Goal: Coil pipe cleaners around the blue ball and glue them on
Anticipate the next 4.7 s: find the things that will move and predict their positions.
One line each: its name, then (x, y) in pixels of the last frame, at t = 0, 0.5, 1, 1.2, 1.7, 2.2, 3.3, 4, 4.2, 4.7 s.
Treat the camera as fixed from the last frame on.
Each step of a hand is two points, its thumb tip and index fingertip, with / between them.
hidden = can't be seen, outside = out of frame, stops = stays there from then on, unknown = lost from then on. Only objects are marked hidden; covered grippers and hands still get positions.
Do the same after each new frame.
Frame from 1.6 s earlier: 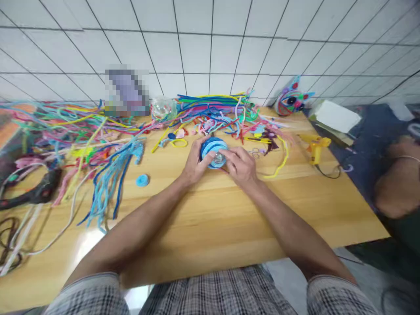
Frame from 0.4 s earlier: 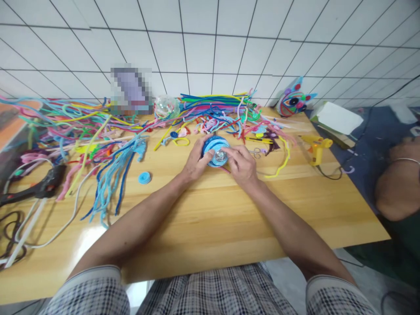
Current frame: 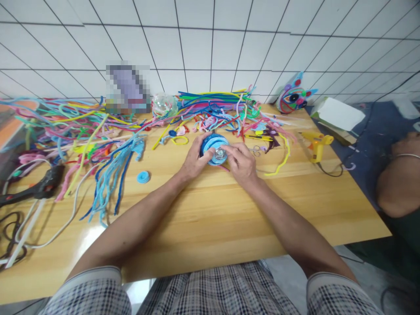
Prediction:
yellow hot glue gun: (318, 143) (318, 143) (318, 143) (318, 143) (318, 143) (321, 141) (245, 161) (239, 165) stops
right hand: (230, 152)/(218, 146) (230, 152)/(218, 146) (228, 151)/(221, 144) (231, 149)/(225, 143) (270, 127)/(266, 123) (307, 144)/(316, 142) (248, 166)/(242, 157) (243, 168)/(237, 159) stops

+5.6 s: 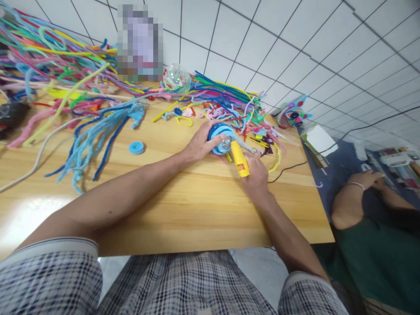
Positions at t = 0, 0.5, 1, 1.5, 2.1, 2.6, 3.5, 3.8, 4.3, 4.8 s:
yellow hot glue gun: (239, 158) (239, 159) (238, 159) (239, 159) (238, 159) (238, 158) (238, 158) (239, 159) (243, 163) (310, 158)
right hand: (240, 164)/(237, 155) (239, 164)/(237, 155) (239, 164)/(237, 155) (240, 165)/(237, 156) (239, 164)/(237, 155) (239, 164)/(237, 155) (240, 164)/(237, 156) (239, 165)/(238, 156) (241, 166)/(242, 158) (301, 156)/(301, 158)

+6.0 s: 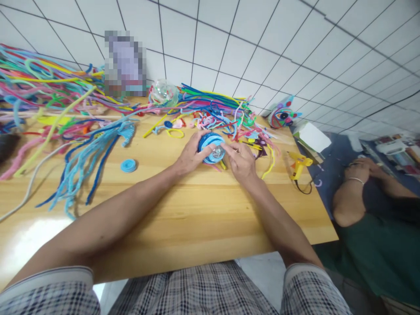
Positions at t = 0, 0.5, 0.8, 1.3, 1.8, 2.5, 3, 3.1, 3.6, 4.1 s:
right hand: (229, 152)/(218, 146) (228, 151)/(218, 148) (226, 150)/(217, 147) (229, 152)/(218, 147) (229, 154)/(217, 149) (227, 158)/(217, 155) stops

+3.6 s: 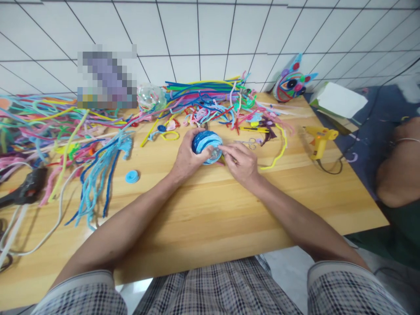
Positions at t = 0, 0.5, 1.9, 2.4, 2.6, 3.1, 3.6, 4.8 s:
left hand: (213, 148)/(204, 131) (211, 149)/(203, 132) (208, 143)/(201, 132) (205, 142)/(202, 132) (210, 148)/(202, 131) (207, 150)/(203, 131) (208, 153)/(204, 130) (205, 147)/(204, 126)
right hand: (226, 151)/(214, 147) (226, 152)/(213, 148) (214, 160)/(211, 143) (212, 159)/(210, 142) (212, 159)/(210, 142) (212, 158)/(209, 143) (213, 158)/(211, 142) (212, 156)/(211, 138)

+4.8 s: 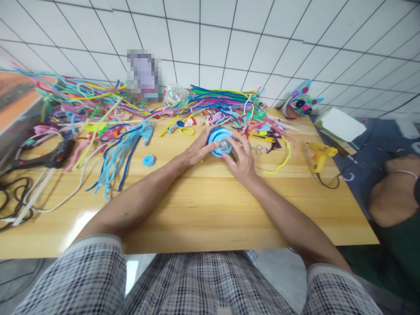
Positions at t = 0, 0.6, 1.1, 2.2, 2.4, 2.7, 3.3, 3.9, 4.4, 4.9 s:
left hand: (219, 143)/(219, 127) (220, 143)/(220, 127) (222, 143)/(224, 134) (220, 142)/(224, 139) stops
right hand: (223, 154)/(225, 137) (235, 146)/(227, 139) (236, 145)/(226, 138) (229, 152)/(226, 137) (231, 150)/(226, 138) (226, 153)/(225, 138) (225, 153)/(226, 139) (222, 151)/(227, 140) stops

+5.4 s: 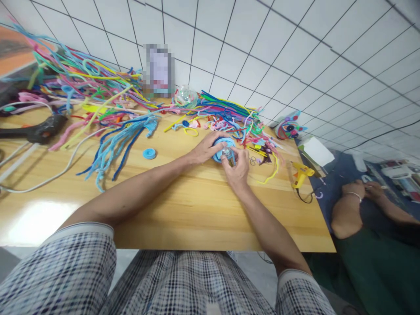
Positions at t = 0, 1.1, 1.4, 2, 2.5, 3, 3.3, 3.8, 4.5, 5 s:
left hand: (226, 144)/(229, 138) (226, 151)/(225, 138) (224, 150)/(223, 136) (225, 150)/(222, 136) (225, 149)/(222, 136) (226, 149)/(222, 136) (228, 148)/(224, 137) (227, 148)/(224, 137) (227, 148)/(221, 136) (226, 148)/(221, 135)

